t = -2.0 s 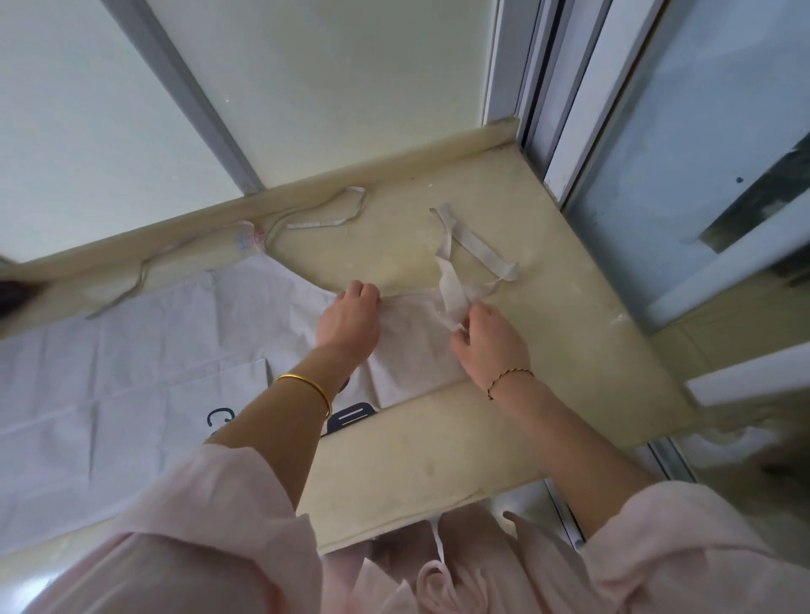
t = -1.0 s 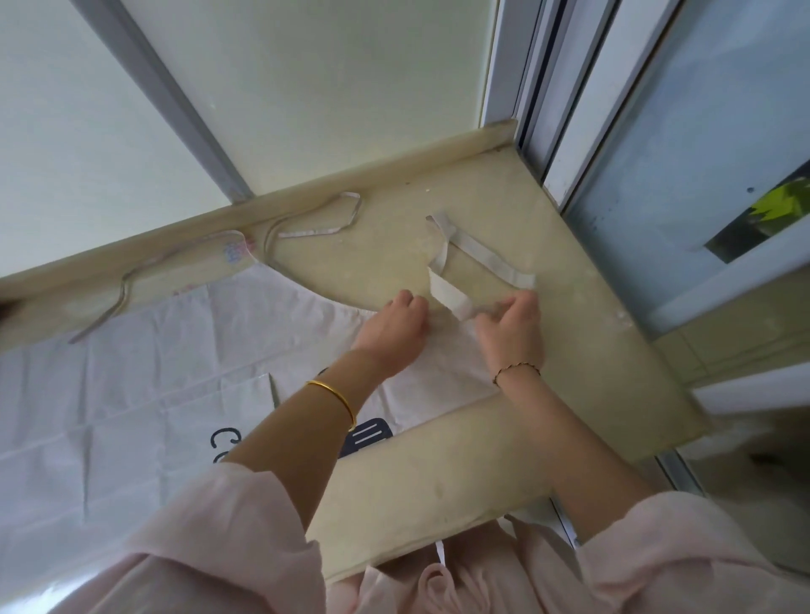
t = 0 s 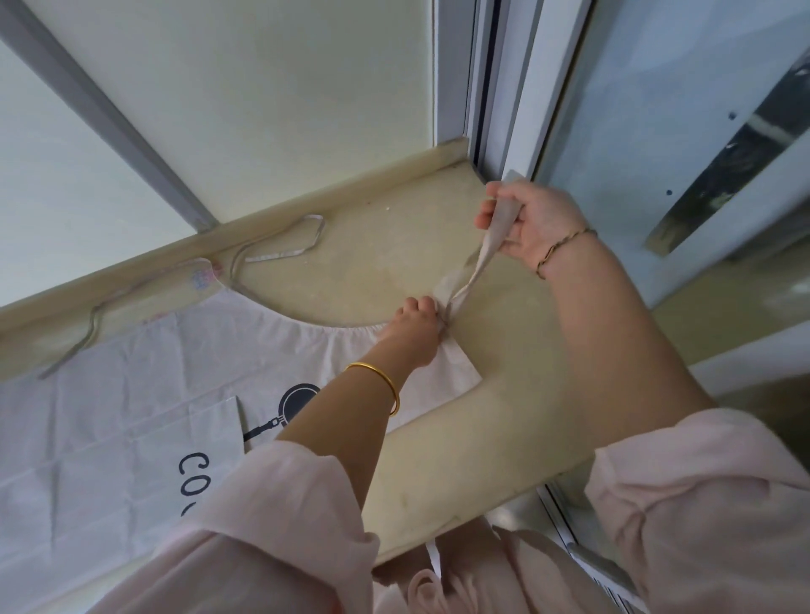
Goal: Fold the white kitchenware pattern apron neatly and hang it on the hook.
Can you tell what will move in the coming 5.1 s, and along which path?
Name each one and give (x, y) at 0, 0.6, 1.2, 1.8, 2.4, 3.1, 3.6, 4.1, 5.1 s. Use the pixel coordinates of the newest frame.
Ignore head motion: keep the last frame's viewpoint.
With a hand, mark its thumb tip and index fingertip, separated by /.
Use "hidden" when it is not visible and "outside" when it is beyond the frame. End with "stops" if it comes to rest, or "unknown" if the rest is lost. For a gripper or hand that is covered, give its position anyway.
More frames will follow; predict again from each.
white kitchenware pattern apron: (202, 408) (226, 398) (224, 397) (221, 396) (213, 390) (206, 398) (203, 405) (197, 414) (175, 437)
left hand: (435, 326)/(423, 305) (427, 335)/(421, 302) (426, 333)/(418, 299) (444, 314)/(435, 296) (486, 264)/(479, 237) (409, 247)/(419, 225) (510, 291)/(483, 259) (464, 211)/(446, 227) (300, 339)/(293, 338)
right hand: (494, 195)/(484, 193) (569, 138)/(556, 142) (635, 148)/(608, 127) (552, 201)/(524, 201) (500, 236)/(473, 236) (579, 199)/(551, 195) (521, 185)/(527, 188) (617, 124)/(599, 119) (401, 339)/(393, 319)

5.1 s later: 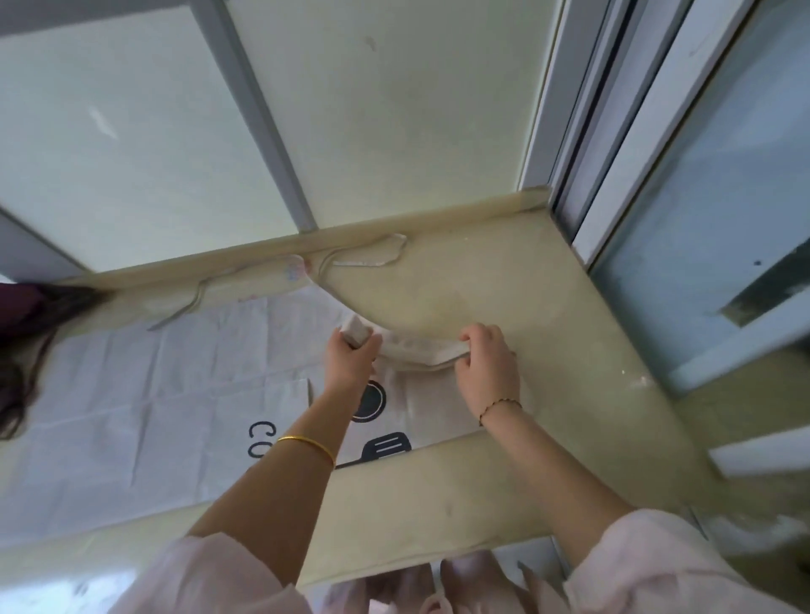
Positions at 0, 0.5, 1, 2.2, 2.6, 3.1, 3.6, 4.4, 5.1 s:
white kitchenware pattern apron: (259, 399) (243, 399) (252, 396) (239, 438) (253, 442) (235, 459) (257, 443) (265, 433) (384, 404)
left hand: (377, 337)/(369, 335) (290, 366)/(290, 360) (189, 330)/(200, 305) (96, 467)/(120, 454) (224, 486)/(244, 459) (213, 492)/(234, 462) (37, 520)/(31, 489) (232, 339)/(211, 348) (303, 391)/(291, 386)
right hand: (469, 354)/(464, 335) (440, 341)/(445, 340) (281, 306)/(269, 295) (312, 433)/(324, 425) (351, 488)/(360, 469) outside (183, 492)/(197, 450) (190, 466)/(209, 436) (440, 406)/(444, 404)

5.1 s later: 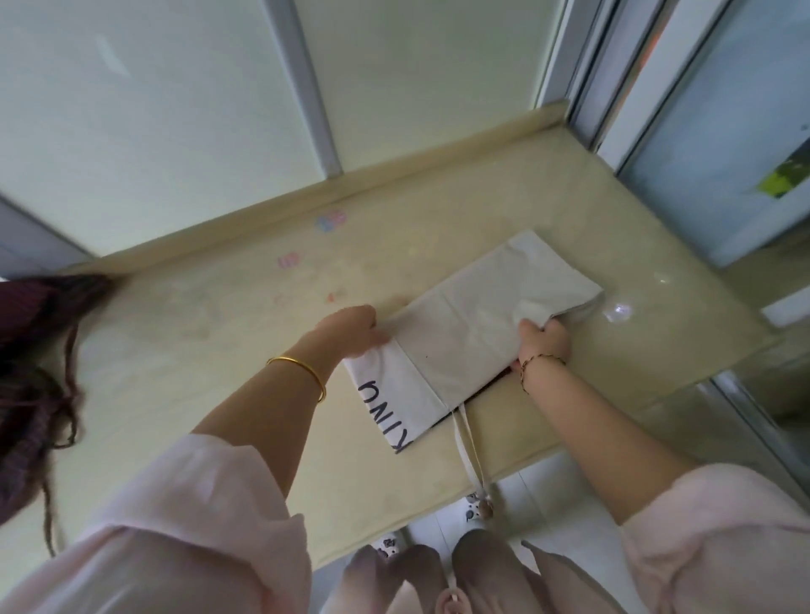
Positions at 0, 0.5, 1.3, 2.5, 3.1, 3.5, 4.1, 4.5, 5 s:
white kitchenware pattern apron: (466, 332) (374, 366) (368, 367) (350, 360) (349, 352) (353, 352) (344, 344) (350, 366) (341, 365)
left hand: (383, 334)/(366, 333) (316, 395)/(289, 418) (289, 416)/(324, 395) (308, 349)/(307, 354) (286, 358)/(287, 363) (281, 345)/(280, 337) (333, 402)/(330, 396) (325, 363)/(318, 370) (301, 375)/(292, 380)
right hand: (520, 322)/(517, 322) (439, 309)/(443, 315) (434, 382)/(406, 376) (389, 366)/(395, 354) (431, 353)/(420, 352) (457, 284)/(445, 251) (413, 330)/(383, 331) (389, 345)/(405, 350) (385, 311)/(397, 332)

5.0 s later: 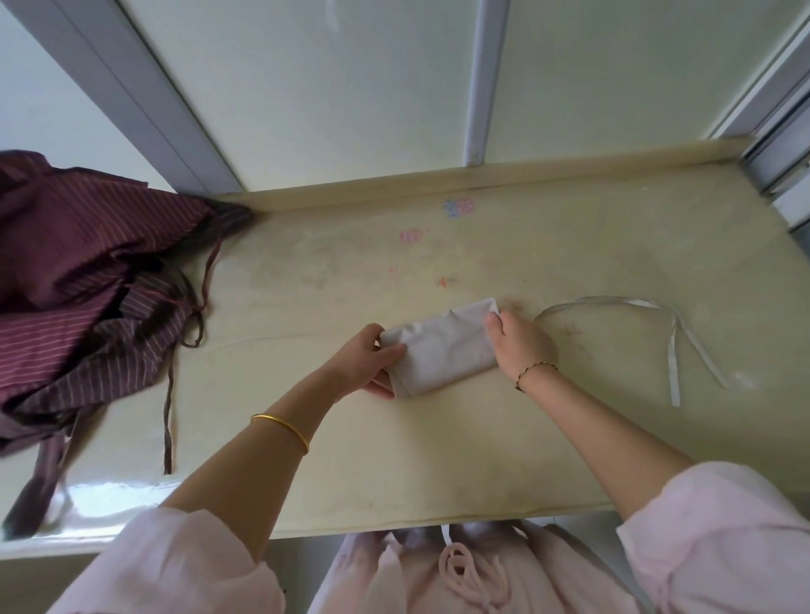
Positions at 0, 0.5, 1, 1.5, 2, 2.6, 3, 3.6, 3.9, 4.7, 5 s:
white kitchenware pattern apron: (440, 348) (452, 344) (453, 343) (456, 345) (447, 338) (442, 343) (451, 341) (461, 313) (463, 310) (461, 304) (444, 310)
left hand: (403, 347)/(393, 349) (451, 372)/(440, 348) (441, 380)/(432, 346) (423, 361)/(417, 351) (419, 331)/(409, 323) (418, 328)/(416, 321) (466, 306)/(465, 318) (445, 289)/(452, 294) (446, 294)/(469, 296) (450, 292)/(467, 286) (430, 299)/(446, 296)
right hand: (497, 309)/(501, 333) (487, 316)/(508, 311) (490, 384)/(488, 356) (487, 367)/(498, 366) (475, 324)/(478, 308) (466, 325)/(485, 316) (465, 313)/(480, 312) (493, 306)/(498, 302) (481, 309)/(483, 317) (473, 299)/(496, 282) (503, 262)/(503, 247)

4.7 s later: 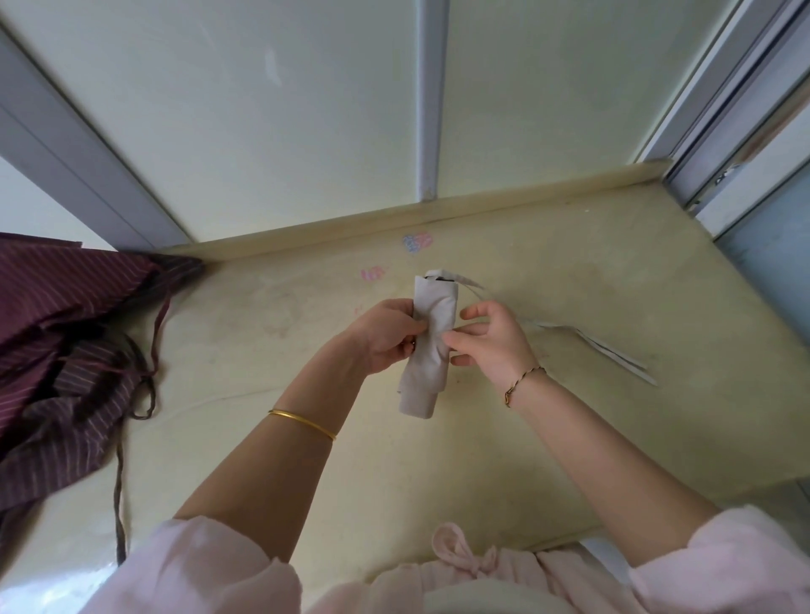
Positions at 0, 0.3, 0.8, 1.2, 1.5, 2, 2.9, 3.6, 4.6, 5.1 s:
white kitchenware pattern apron: (430, 343) (414, 351) (427, 334) (429, 313) (432, 300) (436, 317) (436, 311) (433, 309) (420, 358) (436, 275)
left hand: (418, 332)/(435, 326) (399, 341)/(415, 338) (420, 319)/(431, 310) (420, 295)/(426, 295) (415, 279)/(420, 279) (430, 279)/(442, 288) (427, 271)/(437, 273) (423, 284)/(437, 276) (431, 331)/(424, 347) (420, 286)/(419, 296)
right hand: (441, 338)/(462, 319) (467, 298)/(465, 283) (443, 326)/(447, 340) (434, 334)/(440, 346) (425, 364)/(434, 376) (452, 280)/(443, 260) (429, 316)/(415, 321) (415, 304)/(446, 308) (430, 360)/(463, 353) (457, 334)/(449, 346)

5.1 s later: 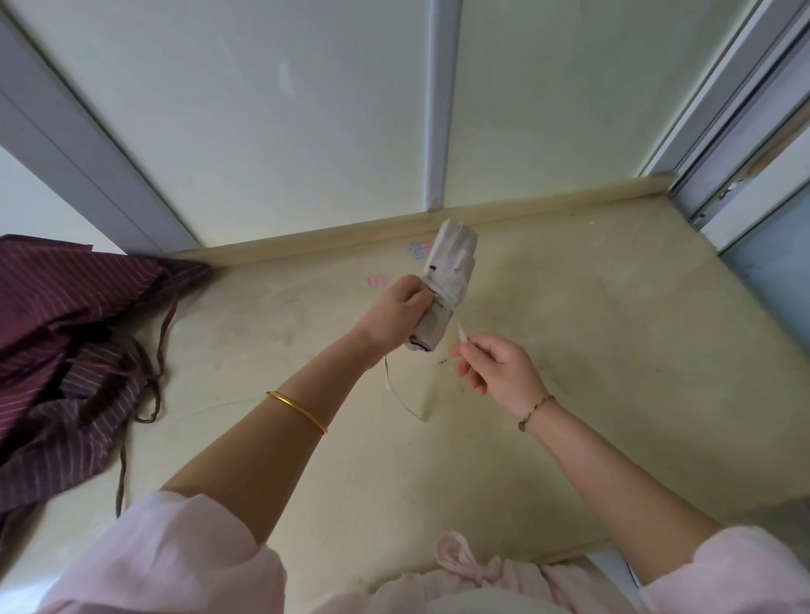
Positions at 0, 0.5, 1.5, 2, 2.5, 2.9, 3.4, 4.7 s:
white kitchenware pattern apron: (443, 285) (470, 400) (433, 421) (432, 421) (434, 422) (436, 425) (447, 418) (456, 411)
left hand: (427, 295)/(426, 305) (438, 389)/(434, 394) (467, 402)/(468, 404) (452, 375)/(456, 398) (441, 365)/(444, 379) (441, 375)/(432, 383) (454, 372)/(450, 359) (451, 412)/(451, 425)
right hand: (462, 344)/(455, 356) (458, 368)/(468, 377) (474, 385)/(470, 382) (462, 401)/(438, 364) (459, 388)/(452, 373) (445, 382)/(447, 375) (457, 379)/(455, 383) (493, 400)/(500, 405)

